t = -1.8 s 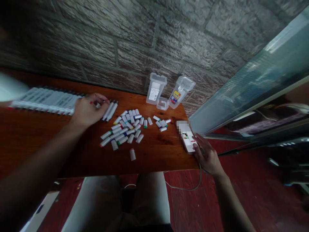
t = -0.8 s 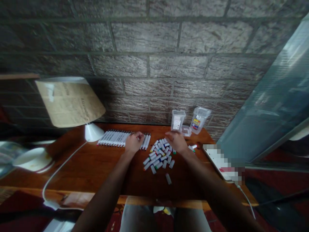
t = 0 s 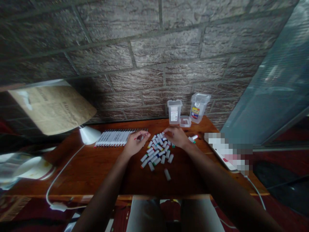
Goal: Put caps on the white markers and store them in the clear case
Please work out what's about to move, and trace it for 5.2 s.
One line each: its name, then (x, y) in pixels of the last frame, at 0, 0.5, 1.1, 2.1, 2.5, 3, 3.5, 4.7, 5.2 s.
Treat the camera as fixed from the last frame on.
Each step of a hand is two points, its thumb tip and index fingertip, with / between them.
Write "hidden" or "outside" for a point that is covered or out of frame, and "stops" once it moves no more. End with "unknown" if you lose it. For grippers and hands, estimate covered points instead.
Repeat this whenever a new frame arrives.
pile of white marker caps: (158, 151) (160, 154) (165, 149) (168, 147) (168, 149) (164, 154) (166, 155) (169, 151) (168, 148)
left hand: (149, 135)/(148, 135) (166, 182)/(151, 148) (171, 176)/(159, 142) (176, 167)/(166, 139) (172, 151)/(162, 132) (166, 174)/(158, 142) (172, 170)/(159, 138) (161, 128)/(161, 123) (162, 133)/(163, 135)
right hand: (165, 134)/(163, 135) (154, 141)/(152, 138) (174, 140)/(175, 132) (176, 140)/(176, 135) (174, 142)/(173, 135) (160, 141)/(159, 132) (165, 141)/(161, 134) (170, 128)/(168, 128) (190, 145)/(191, 142)

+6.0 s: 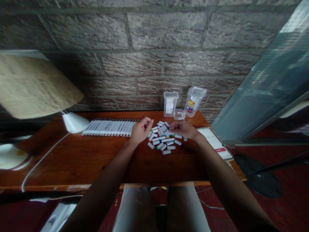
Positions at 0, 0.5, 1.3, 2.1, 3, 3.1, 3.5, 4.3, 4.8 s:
white marker: (138, 129) (138, 129) (138, 129) (140, 130) (157, 127) (159, 129) (159, 128) (151, 122) (152, 123)
left hand: (153, 123)/(151, 126) (150, 121)/(148, 124) (140, 125)/(138, 127) (141, 126)/(138, 127) (157, 124)/(158, 128) (159, 125)/(160, 130) (159, 127)/(160, 125) (154, 122)/(151, 121) (154, 121)/(154, 118)
right hand: (170, 132)/(170, 131) (171, 128)/(170, 129) (169, 125)/(169, 127) (166, 126)/(166, 129) (161, 126)/(158, 125) (161, 127)/(158, 127) (166, 123)/(163, 124) (173, 130)/(171, 129) (169, 123)/(168, 120)

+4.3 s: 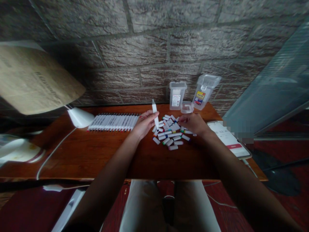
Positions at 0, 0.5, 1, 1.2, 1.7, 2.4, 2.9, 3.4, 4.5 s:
white marker: (155, 115) (157, 117) (155, 113) (152, 115) (148, 114) (150, 117) (149, 122) (152, 116) (159, 122)
white marker cap: hidden hidden (173, 117) (168, 126) (165, 129) (169, 126) (171, 124) (171, 123) (165, 122)
left hand: (158, 115)/(155, 114) (158, 114)/(159, 111) (156, 112)/(156, 110) (153, 112)/(154, 107) (148, 112)/(150, 103) (152, 113)/(153, 108) (152, 116)/(155, 110) (155, 114)/(155, 113) (164, 121)/(165, 118)
right hand: (179, 124)/(177, 123) (176, 117)/(173, 113) (175, 114)/(173, 116) (171, 123)/(171, 122) (167, 135)/(170, 131) (168, 134)/(166, 128) (172, 126)/(172, 124) (174, 125)/(172, 125) (164, 129)/(169, 126)

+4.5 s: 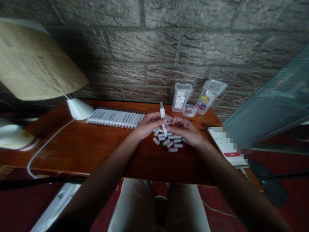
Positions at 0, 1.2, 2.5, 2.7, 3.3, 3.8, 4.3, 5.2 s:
white marker: (163, 120) (187, 115) (189, 120) (185, 122) (196, 119) (188, 119) (183, 123) (189, 118)
white marker cap: (169, 121) (166, 127) (162, 120) (162, 119) stops
left hand: (169, 120)/(169, 117) (164, 134)/(165, 127) (166, 124)/(165, 120) (166, 124)/(165, 120) (164, 123)/(164, 119) (164, 122)/(164, 118) (165, 123)/(165, 119) (164, 120)/(163, 117)
right hand: (167, 128)/(173, 125) (181, 114)/(186, 121) (177, 119)/(177, 117) (174, 124)/(172, 121) (184, 116)/(181, 116) (178, 118)/(175, 114) (170, 123)/(168, 120) (176, 116)/(176, 115)

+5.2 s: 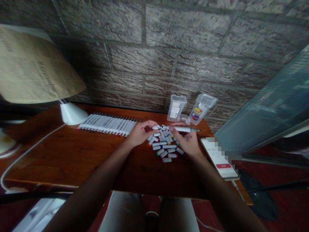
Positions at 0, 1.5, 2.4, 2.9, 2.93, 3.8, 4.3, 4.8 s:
white marker: (183, 130) (178, 130) (178, 132) (188, 125) (187, 125) (186, 125) stops
right hand: (171, 127)/(171, 126) (168, 129)/(167, 129) (167, 129)/(166, 129) (180, 121)/(179, 121) (179, 122)/(177, 121) (177, 122)/(175, 126) (179, 119)/(176, 125) (181, 118)/(177, 125)

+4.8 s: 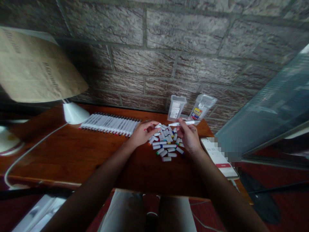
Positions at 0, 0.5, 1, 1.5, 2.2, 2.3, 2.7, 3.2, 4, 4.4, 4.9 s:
white marker: (184, 123) (184, 124) (177, 129) (189, 123) (186, 123) (185, 123) (185, 122) (184, 123) (179, 128) stops
white marker cap: (158, 126) (159, 128) (158, 129) (158, 128) (159, 131) (160, 134) hidden hidden hidden hidden hidden
left hand: (159, 130)/(159, 126) (161, 132)/(163, 127) (160, 132)/(164, 129) (160, 130)/(163, 127) (161, 134)/(161, 131) (161, 136)/(160, 132) (162, 138)/(162, 137) (160, 135)/(162, 135) (162, 138)/(162, 137) (161, 138)/(162, 137) (158, 134)/(158, 130)
right hand: (179, 118)/(176, 125) (177, 122)/(176, 121) (169, 130)/(168, 128) (180, 122)/(179, 121) (182, 119)/(180, 118) stops

